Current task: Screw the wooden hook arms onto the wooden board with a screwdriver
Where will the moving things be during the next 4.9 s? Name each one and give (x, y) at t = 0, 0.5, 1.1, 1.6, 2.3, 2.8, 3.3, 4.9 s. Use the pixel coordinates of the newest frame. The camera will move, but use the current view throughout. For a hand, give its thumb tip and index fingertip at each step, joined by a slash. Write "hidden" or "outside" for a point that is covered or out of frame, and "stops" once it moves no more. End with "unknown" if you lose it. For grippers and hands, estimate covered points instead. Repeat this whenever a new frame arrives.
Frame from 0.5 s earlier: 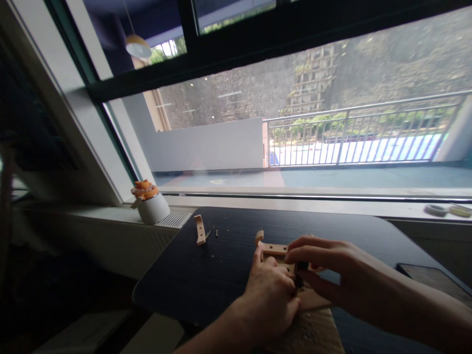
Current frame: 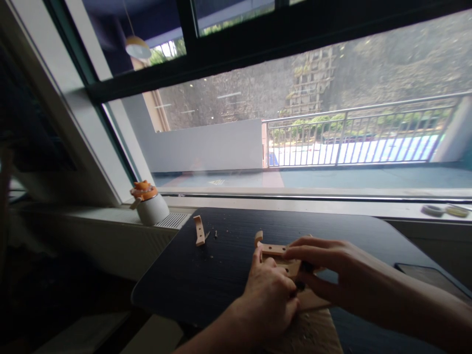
black-handled screwdriver: (303, 275) (300, 270) (299, 272) (301, 270) hidden hidden hidden (295, 261)
right hand: (298, 272)/(279, 269) (296, 274)/(286, 272) (300, 270)/(284, 265) (308, 268)/(292, 273) (308, 265)/(287, 275) (303, 257)/(292, 270) (306, 260)/(279, 258) (303, 257)/(286, 259)

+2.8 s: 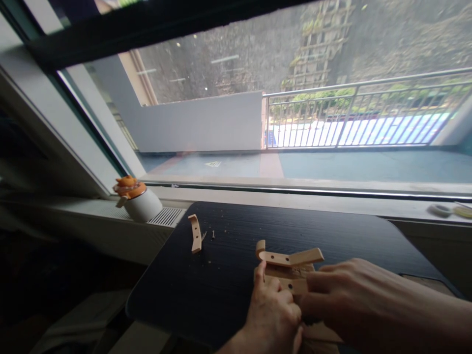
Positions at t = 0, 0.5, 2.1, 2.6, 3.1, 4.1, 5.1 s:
black-handled screwdriver: hidden hidden (311, 312) (309, 316) (309, 315) (313, 321) hidden
wooden board with hooks: (311, 332) (311, 334) (310, 339) (310, 339) stops
left hand: (303, 326)/(299, 318) (307, 326)/(302, 317) (305, 328)/(299, 318) (307, 324)/(308, 308) (306, 326)/(304, 313) (302, 337)/(300, 314) (304, 324)/(306, 311)
right hand: (326, 317)/(312, 340) (327, 319)/(293, 314) (322, 309)/(300, 307) (332, 319)/(295, 319) (324, 311)/(298, 312) (319, 306)/(302, 333) (317, 317)/(287, 312)

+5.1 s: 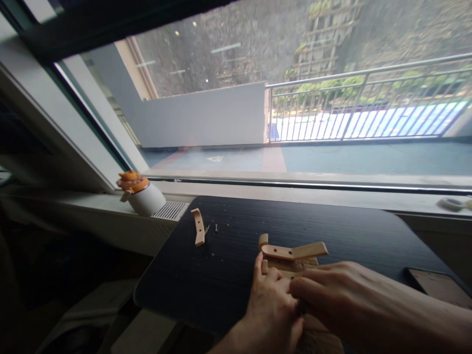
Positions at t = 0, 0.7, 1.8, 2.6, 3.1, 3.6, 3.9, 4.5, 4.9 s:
black-handled screwdriver: hidden (306, 306) (311, 310) (311, 302) (313, 313) (317, 316) (319, 324) stops
wooden board with hooks: (311, 332) (312, 333) (311, 334) (302, 323) stops
curved wooden hook arm: (309, 324) hidden (311, 322) (299, 319) (299, 320) (299, 316) (309, 341) (315, 345) (313, 341)
left hand: (307, 316)/(309, 303) (308, 316)/(311, 303) (309, 318)/(308, 304) (266, 309)/(246, 268) (273, 322)/(261, 279) (269, 320)/(255, 276) (298, 317)/(296, 299) (316, 310)/(319, 314) (314, 310)/(308, 313)
right hand: (322, 310)/(291, 305) (314, 299)/(309, 310) (319, 313)/(296, 319) (314, 292)/(299, 267) (315, 303)/(301, 274) (322, 302)/(307, 278) (329, 306)/(308, 287) (326, 309)/(306, 295) (320, 312)/(304, 303)

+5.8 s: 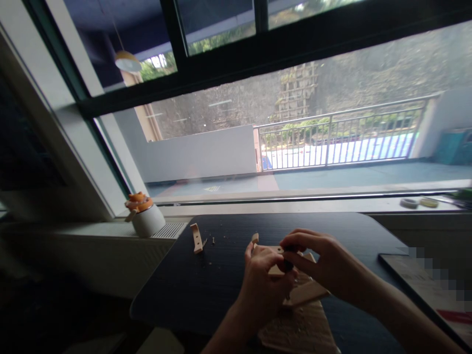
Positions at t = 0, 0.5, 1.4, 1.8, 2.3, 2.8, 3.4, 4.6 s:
left hand: (290, 274)/(289, 274) (291, 275)/(291, 275) (294, 276)/(293, 278) (294, 276)/(295, 276) (293, 276)/(298, 274) (293, 276)/(296, 274) (293, 278)/(297, 277) (293, 277)/(300, 277)

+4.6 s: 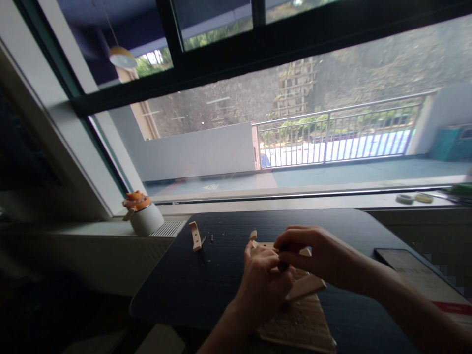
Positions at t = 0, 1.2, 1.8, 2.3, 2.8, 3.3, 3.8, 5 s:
black-handled screwdriver: (283, 265) (294, 268) (292, 268) (306, 264) (303, 244) (275, 230) (270, 237) (272, 241)
wooden board with hooks: (291, 304) (291, 304) (286, 302) (291, 295) (284, 273) (248, 221) stops
curved wooden hook arm: (291, 291) (285, 297) (285, 292) (291, 283) (283, 262) (251, 227) (250, 228) (250, 231)
left hand: (290, 273)/(297, 273) (246, 281)/(247, 274) (281, 344)/(256, 305) (280, 328)/(264, 284) (277, 265)/(265, 258) (250, 230)/(240, 223) (251, 236)/(241, 225) (243, 231)/(240, 227)
right hand: (281, 257)/(275, 254) (296, 268)/(294, 268) (287, 261)/(295, 268) (301, 258)/(308, 264) (300, 242)/(302, 247) (273, 226)/(267, 225) (277, 243)/(273, 236) (275, 247)/(275, 241)

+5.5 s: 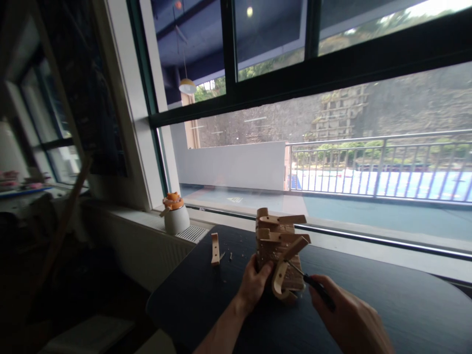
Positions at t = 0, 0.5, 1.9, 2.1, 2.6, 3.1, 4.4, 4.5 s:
black-handled screwdriver: (310, 281) (298, 274) (298, 279) stops
wooden board with hooks: (280, 255) (295, 302) (296, 314) stops
curved wooden hook arm: (283, 264) (290, 304) stops
left hand: (273, 262)/(271, 258) (267, 289)/(266, 284) (273, 314)/(273, 290) (274, 315)/(274, 293) (274, 316)/(270, 281) (275, 316)/(270, 282) (274, 316)/(268, 277) (274, 318)/(268, 278)
right hand: (312, 289)/(308, 281) (302, 276)/(300, 282) (305, 278)/(302, 280) (304, 279)/(301, 281) (304, 282)/(295, 283) (294, 275)/(293, 274) (292, 268)/(292, 271) (293, 266)/(293, 268)

